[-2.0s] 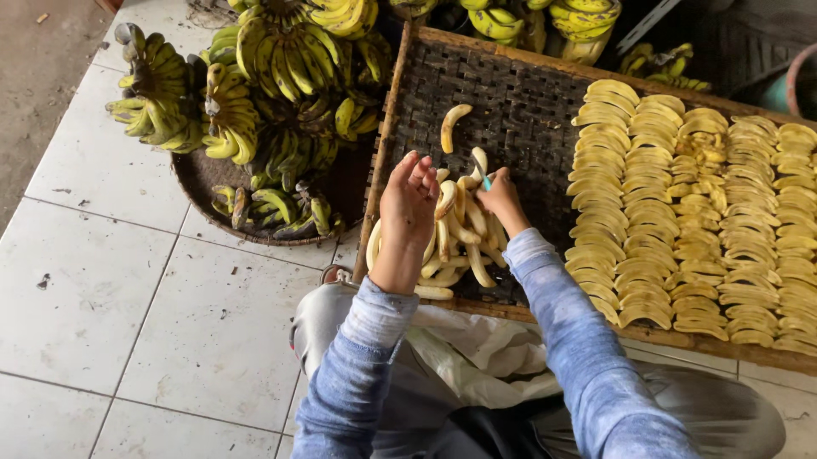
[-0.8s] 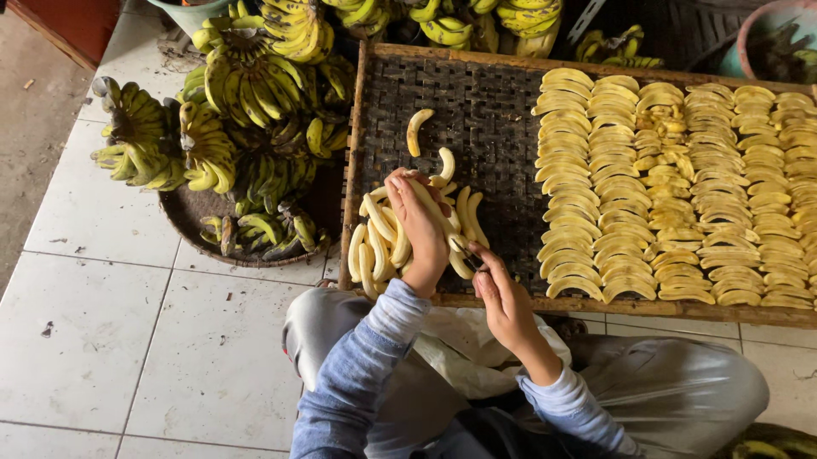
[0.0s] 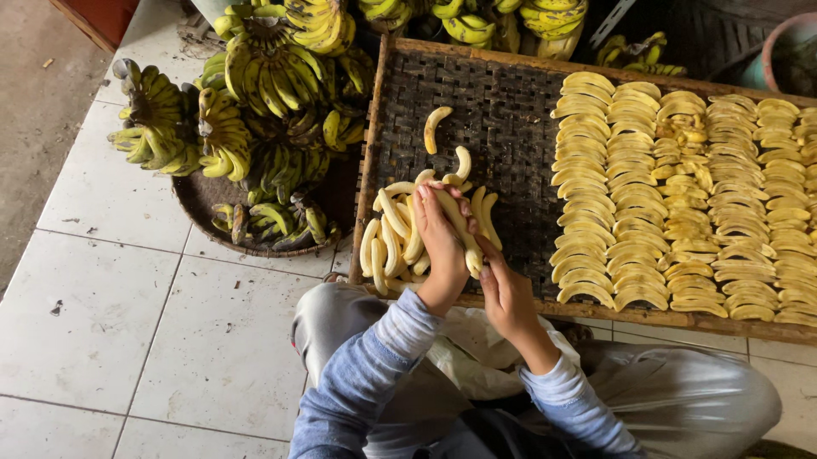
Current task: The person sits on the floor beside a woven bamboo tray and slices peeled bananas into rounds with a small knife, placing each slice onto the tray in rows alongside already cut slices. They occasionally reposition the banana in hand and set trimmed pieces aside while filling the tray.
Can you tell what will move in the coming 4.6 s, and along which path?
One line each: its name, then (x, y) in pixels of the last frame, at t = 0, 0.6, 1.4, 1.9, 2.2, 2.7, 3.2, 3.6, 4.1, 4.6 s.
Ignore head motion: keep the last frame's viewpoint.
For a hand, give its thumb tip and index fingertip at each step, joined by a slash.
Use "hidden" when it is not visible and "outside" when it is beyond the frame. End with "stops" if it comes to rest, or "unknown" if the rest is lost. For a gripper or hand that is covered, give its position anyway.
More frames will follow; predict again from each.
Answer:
small knife with teal handle: hidden hidden (524, 188) (543, 274) (535, 271) (522, 266) (522, 265) (526, 261) (527, 239) (522, 251)
peeled banana: (458, 228) (468, 233) (496, 237) (494, 249) (519, 263) (473, 236) (482, 240) (494, 251) (536, 270) (537, 266)
left hand: (422, 187)/(439, 189) (450, 194)/(463, 200) (479, 195)/(504, 183) (478, 219)/(497, 213) (506, 233)/(525, 229) (454, 206)/(463, 198) (460, 208)/(471, 201) (465, 214)/(467, 206) (505, 227)/(490, 210) (486, 214)/(471, 198)
right hand: (485, 266)/(482, 235) (489, 241)/(482, 210) (540, 209)/(555, 175) (516, 277)/(533, 256) (521, 290)/(512, 264) (522, 283)/(521, 279) (518, 287)/(517, 279) (511, 262)/(502, 266) (513, 252)/(512, 249) (508, 266)/(510, 264)

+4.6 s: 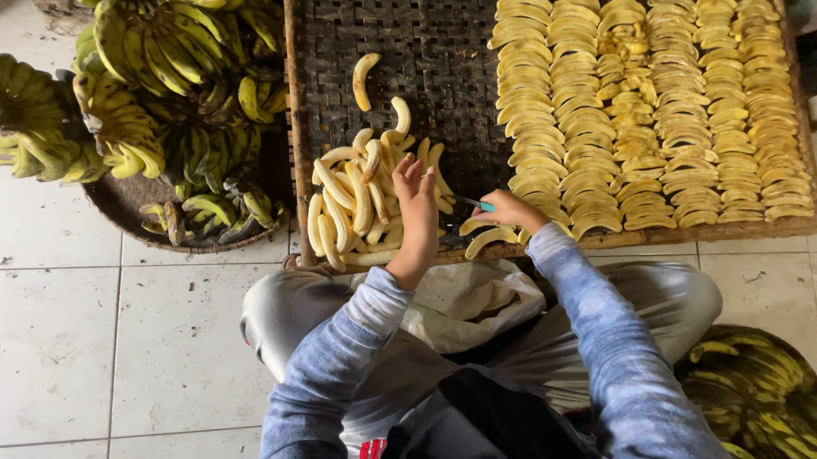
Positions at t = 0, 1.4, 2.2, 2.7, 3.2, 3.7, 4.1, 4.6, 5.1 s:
small knife with teal handle: (475, 203) (458, 156) (458, 223) (437, 242) hidden hidden hidden hidden (471, 227)
peeled banana: hidden (436, 176) (411, 179) (406, 195) (416, 203) (427, 207) (439, 204) (430, 207) (437, 214)
left hand: (430, 171)/(412, 156) (436, 173)/(435, 183) (375, 140)/(379, 128) (360, 151)/(378, 149) (383, 161)/(398, 157) (403, 162)/(416, 166) (422, 163)/(441, 154) (435, 157)/(454, 149) (441, 176)/(453, 169)
right hand: (463, 221)/(466, 217) (433, 165)/(438, 162) (471, 239)/(471, 205) (446, 251)/(439, 219) (439, 231)/(427, 198) (438, 205)/(429, 173) (448, 185)/(439, 159) (448, 206)/(438, 168) (470, 233)/(449, 211)

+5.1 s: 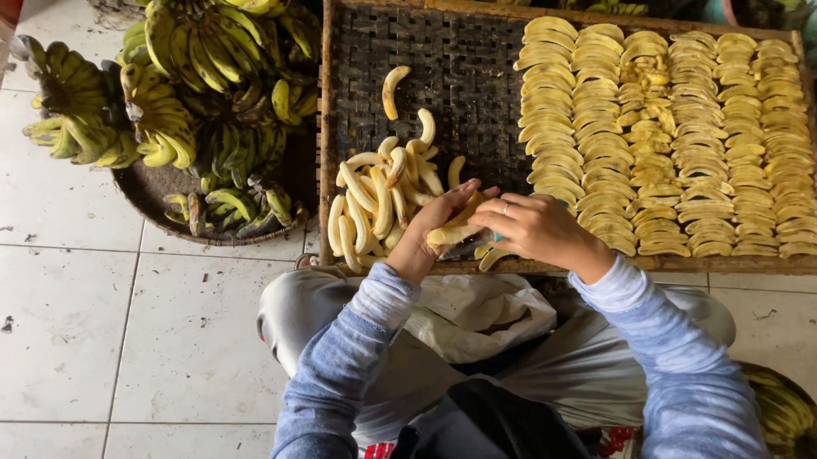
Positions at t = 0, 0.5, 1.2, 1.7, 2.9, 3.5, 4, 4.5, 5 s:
small knife with teal handle: (495, 237) (492, 214) (490, 199) (486, 192) (485, 172) (502, 163) (484, 227) (461, 242) hidden
peeled banana: (460, 223) (416, 196) (434, 198) (471, 205) (492, 212) stops
peeled banana: (456, 172) (456, 172) (456, 172) (456, 172) (456, 172) (472, 168) (435, 185) (421, 185) (431, 196)
left hand: (465, 188)/(476, 182) (410, 167)/(407, 156) (423, 171)/(424, 161) (433, 173)/(429, 168) (422, 172)/(417, 165) (439, 170)/(436, 162) (389, 154)/(395, 144) (369, 158)/(388, 152) (396, 160)/(413, 159)
right hand: (494, 243)/(475, 220) (485, 231)/(480, 226) (478, 211)/(476, 209) (472, 204)/(474, 206) (470, 178)/(485, 177) (485, 168)/(474, 175) (488, 239)/(480, 212) (473, 252)/(465, 221) (467, 237)/(460, 206)

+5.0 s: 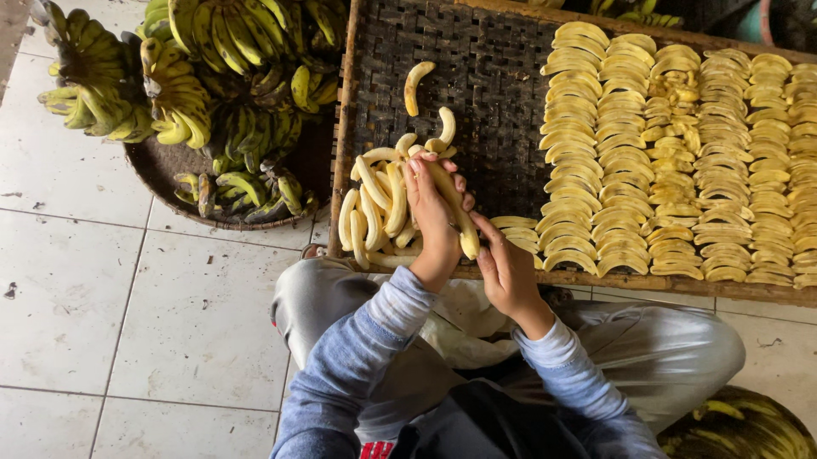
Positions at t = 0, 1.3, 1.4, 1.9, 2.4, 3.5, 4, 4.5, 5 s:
small knife with teal handle: hidden (506, 162) (512, 205) (540, 223) (514, 190) (495, 213) (514, 173) (506, 173) (472, 209)
peeled banana: (453, 204) (470, 215) (470, 219) (469, 226) (448, 207) (479, 226) (509, 186) (504, 197) (504, 197)
lengthwise banana slice: hidden hidden hidden (498, 230) (511, 202) stops
left hand: (415, 160)/(432, 160) (449, 163)/(489, 157) (452, 167)/(490, 164) (470, 184)/(487, 185) (435, 168)/(439, 162) (462, 174)/(447, 161) (443, 167)/(425, 156) (424, 158)/(414, 152) (414, 162)/(407, 154)
right hand: (481, 245)/(477, 212) (500, 188)/(515, 139) (486, 223)/(485, 177) (515, 230)/(507, 210) (502, 201)/(501, 195) (478, 215)/(477, 217) (494, 184)/(494, 180) (489, 185)/(493, 177) (465, 216)/(467, 197)

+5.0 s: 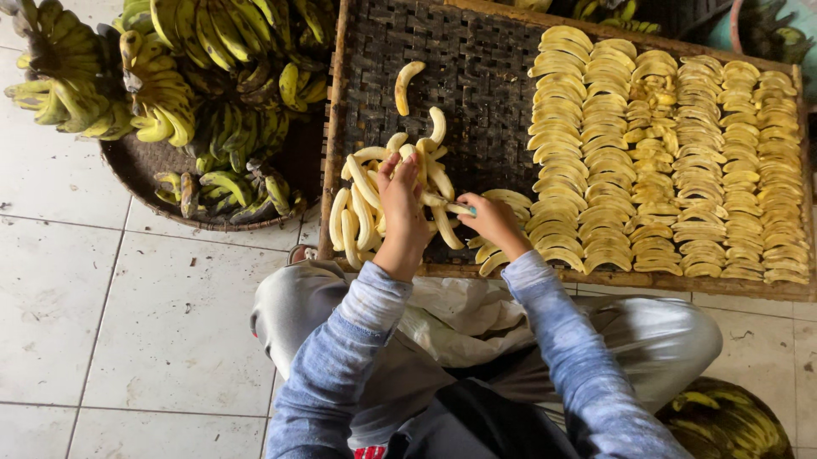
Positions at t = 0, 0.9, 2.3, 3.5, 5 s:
small knife with teal handle: (463, 209) (467, 247) hidden (538, 199) (488, 202)
peeled banana: (434, 200) (428, 198) (455, 222) (463, 225) (458, 220)
lengthwise banana slice: hidden hidden hidden (493, 195) (512, 184)
left hand: (408, 162)/(399, 154) (382, 160)/(398, 152) (441, 178)/(447, 184) (452, 157)/(500, 178) (439, 171)/(446, 164)
right hand: (457, 216)/(459, 198) (479, 261)/(475, 226) (462, 216)/(461, 187) (517, 205)/(505, 185) (473, 200)/(473, 209)

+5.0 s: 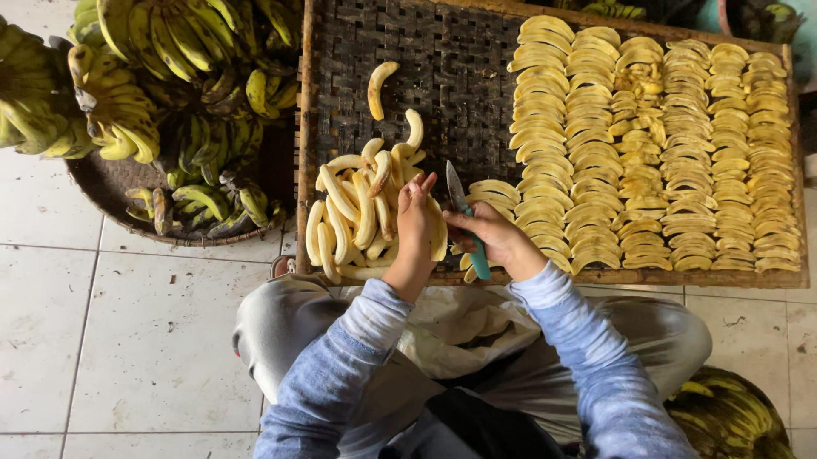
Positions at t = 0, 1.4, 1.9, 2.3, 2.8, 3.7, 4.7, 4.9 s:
small knife with teal handle: (465, 214) hidden (441, 206) (479, 220) (438, 267) hidden hidden hidden
peeled banana: (438, 229) (489, 180) stops
peeled banana: hidden (417, 186) (421, 194) (460, 248) (389, 215) (405, 220) (433, 222) (437, 221)
left hand: (413, 182)/(422, 173) (387, 168)/(385, 160) (382, 173)/(385, 167) (446, 188)/(439, 172) (333, 175)/(352, 160) (370, 176)/(387, 172) (414, 193)/(427, 189) (422, 185)/(442, 174)
right hand: (448, 213)/(449, 222) (428, 216)/(439, 194) (431, 217)/(447, 202) (464, 220)/(457, 215) (452, 285)/(439, 251) (429, 267)/(426, 234) (426, 232)/(431, 195) (437, 211)/(445, 178)

